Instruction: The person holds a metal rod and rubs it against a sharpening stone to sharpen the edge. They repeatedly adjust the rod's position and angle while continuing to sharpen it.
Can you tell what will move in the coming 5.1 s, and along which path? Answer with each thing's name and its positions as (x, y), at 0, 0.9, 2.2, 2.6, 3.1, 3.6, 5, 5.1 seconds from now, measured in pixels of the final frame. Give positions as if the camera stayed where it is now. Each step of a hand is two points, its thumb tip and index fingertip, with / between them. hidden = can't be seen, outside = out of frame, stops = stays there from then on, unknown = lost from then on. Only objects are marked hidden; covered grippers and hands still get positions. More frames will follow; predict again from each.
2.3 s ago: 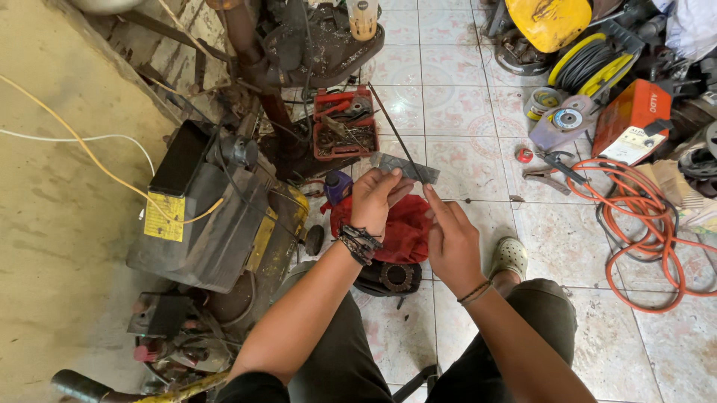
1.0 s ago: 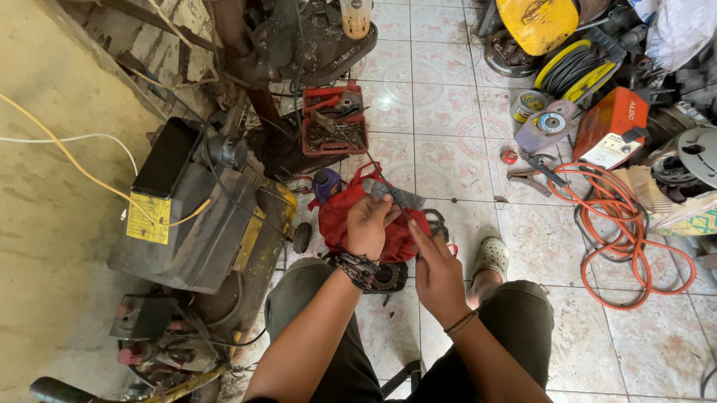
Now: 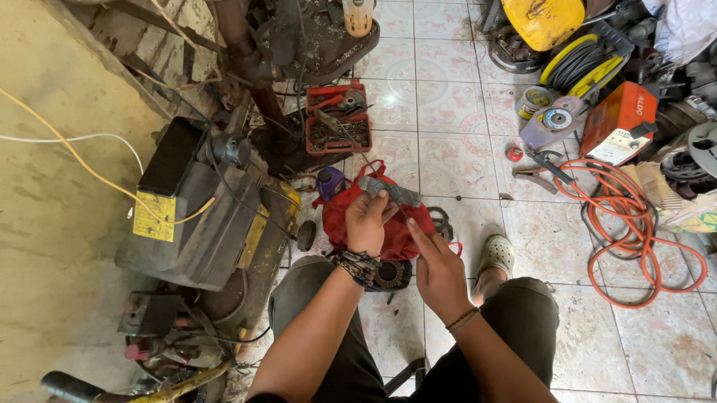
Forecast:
long thin metal hacksaw blade: (379, 180) (376, 180) (370, 177) (368, 178) (367, 179) (368, 178) (375, 166) (375, 165)
right hand: (429, 253)/(410, 222) (425, 251)/(407, 223) (420, 250)/(401, 220) (420, 249)/(399, 220) (420, 251)/(399, 222) (418, 250)/(400, 219) (418, 237)/(402, 209) (417, 237)/(401, 207)

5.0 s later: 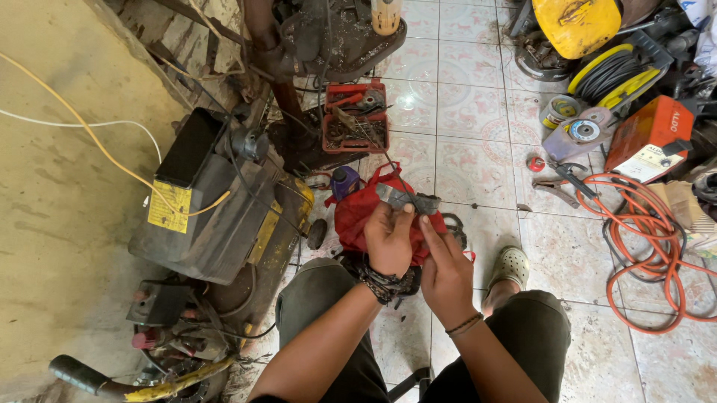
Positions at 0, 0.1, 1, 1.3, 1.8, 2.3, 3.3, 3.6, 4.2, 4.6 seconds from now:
long thin metal hacksaw blade: (397, 171) (396, 170) (431, 177) (398, 182) (395, 181) (405, 182) (398, 191) (399, 188) stops
flat grey sharpening strip: (407, 200) (406, 199) (406, 194) (405, 190) (407, 193) (408, 190) (399, 188) (404, 191) stops
left hand: (408, 207)/(407, 219) (405, 208)/(407, 214) (397, 196)/(397, 208) (389, 191)/(392, 201) (399, 200)/(397, 205) (398, 198)/(395, 207) (391, 194)/(391, 207) (395, 198)/(394, 210) (402, 202)/(394, 219) (403, 203)/(396, 221)
right hand: (437, 248)/(422, 218) (436, 248)/(422, 216) (444, 253)/(446, 219) (435, 267)/(427, 229) (439, 266)/(428, 229) (445, 266)/(434, 230) (441, 273)/(428, 237) (443, 269)/(429, 235) (443, 265)/(429, 231) (442, 263)/(428, 228)

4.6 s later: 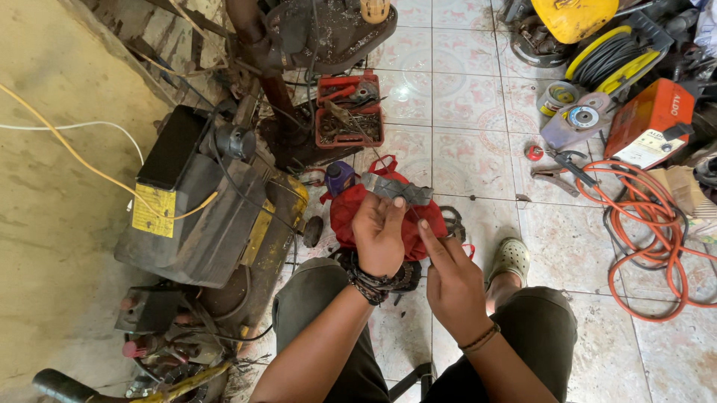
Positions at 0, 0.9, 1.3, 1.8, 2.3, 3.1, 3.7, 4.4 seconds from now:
long thin metal hacksaw blade: (394, 179) (399, 168) (481, 153) (468, 154) (476, 173) (437, 161) (413, 175) (407, 177)
flat grey sharpening strip: (398, 190) (407, 195) (418, 196) (438, 206) (450, 218) (436, 193) (425, 190) (415, 186)
left hand: (399, 200)/(391, 219) (412, 207)/(404, 222) (414, 206)/(413, 198) (431, 210)/(425, 217) (439, 206)/(442, 214) (417, 190)/(418, 202) (407, 189)/(409, 202) (396, 187)/(401, 200)
right hand: (440, 262)/(425, 225) (442, 259)/(429, 220) (458, 231)/(486, 197) (449, 228)/(476, 195) (461, 243)/(487, 210) (464, 236)/(463, 210) (450, 250)/(442, 219) (446, 252)/(437, 221)

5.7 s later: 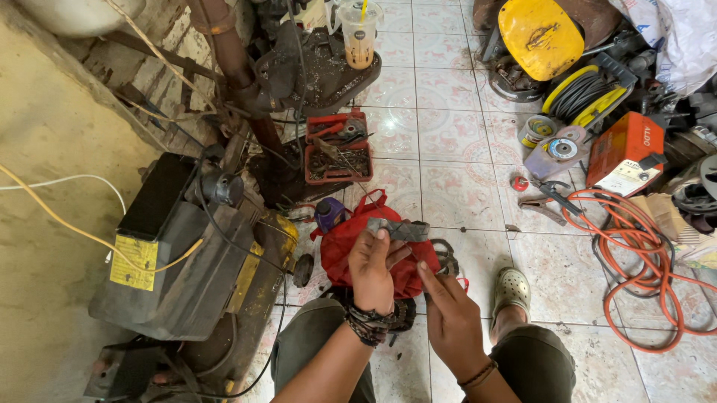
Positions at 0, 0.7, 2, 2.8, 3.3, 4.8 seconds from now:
long thin metal hacksaw blade: (389, 221) (394, 221) (403, 210) (380, 221) (379, 223) (387, 215)
flat grey sharpening strip: (398, 229) (399, 228) (413, 231) (382, 218) (379, 217) (390, 227)
left hand: (382, 231)/(386, 244) (389, 235)/(397, 240) (411, 246)/(410, 251) (359, 219)/(370, 227) (357, 220)/(365, 227) (379, 231)/(382, 247)

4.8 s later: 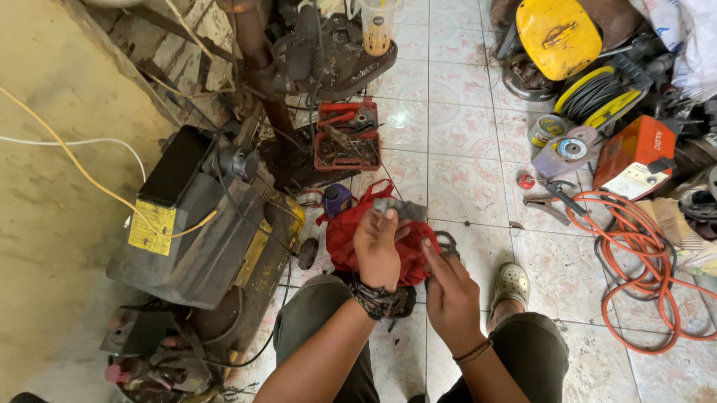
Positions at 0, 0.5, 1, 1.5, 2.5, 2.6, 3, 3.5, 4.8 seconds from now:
long thin metal hacksaw blade: (398, 197) (402, 200) (397, 203) (403, 199) (486, 196) (472, 199) (442, 206) (415, 232) (455, 229)
flat grey sharpening strip: (400, 209) (400, 208) (399, 208) (407, 213) (420, 223) (428, 229) (416, 232) (391, 231) (416, 243)
left hand: (390, 212)/(391, 228) (387, 211)/(386, 225) (386, 209)/(387, 224) (398, 216)/(395, 235) (406, 215)/(408, 223) (416, 215)/(411, 228) (405, 216)/(407, 223) (385, 241)/(397, 224) (386, 221)/(394, 228)
right hand: (437, 273)/(427, 244) (441, 276)/(433, 246) (437, 278)/(429, 247) (439, 278)/(431, 247) (459, 257)/(479, 225) (445, 254)/(458, 227) (421, 261)/(431, 244) (438, 267)/(426, 254) (455, 249)/(443, 256)

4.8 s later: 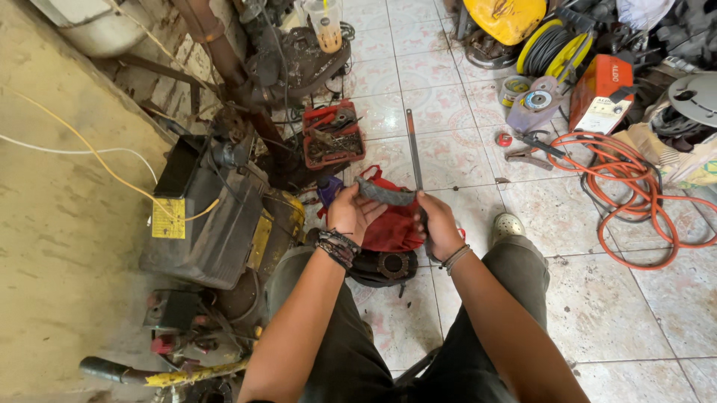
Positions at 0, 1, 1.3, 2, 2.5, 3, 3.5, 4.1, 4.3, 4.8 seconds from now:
long thin metal hacksaw blade: (417, 176) (415, 124) (380, 148) (373, 167) (364, 165) (368, 191) (352, 169) (368, 167) (368, 133) (403, 95)
flat grey sharpening strip: (387, 195) (413, 174) (391, 186) (387, 208) (384, 211) (381, 223) (363, 212) (357, 204) (350, 184) (351, 143)
left hand: (357, 181)/(367, 187) (419, 192)/(405, 192) (402, 207)/(390, 204) (398, 212)/(390, 213) (394, 215)/(388, 215) (388, 230)/(384, 227) (365, 212)/(362, 229) (357, 198)/(343, 218) (336, 171)/(328, 196) (312, 142)/(317, 152)
right hand: (420, 191)/(413, 201) (416, 159)/(420, 158) (384, 172)/(393, 169) (377, 188)/(380, 185) (371, 190)/(377, 189) (374, 210)/(377, 209) (360, 196)/(360, 197) (376, 194)/(373, 197) (368, 180)/(375, 184) (383, 149)/(385, 147)

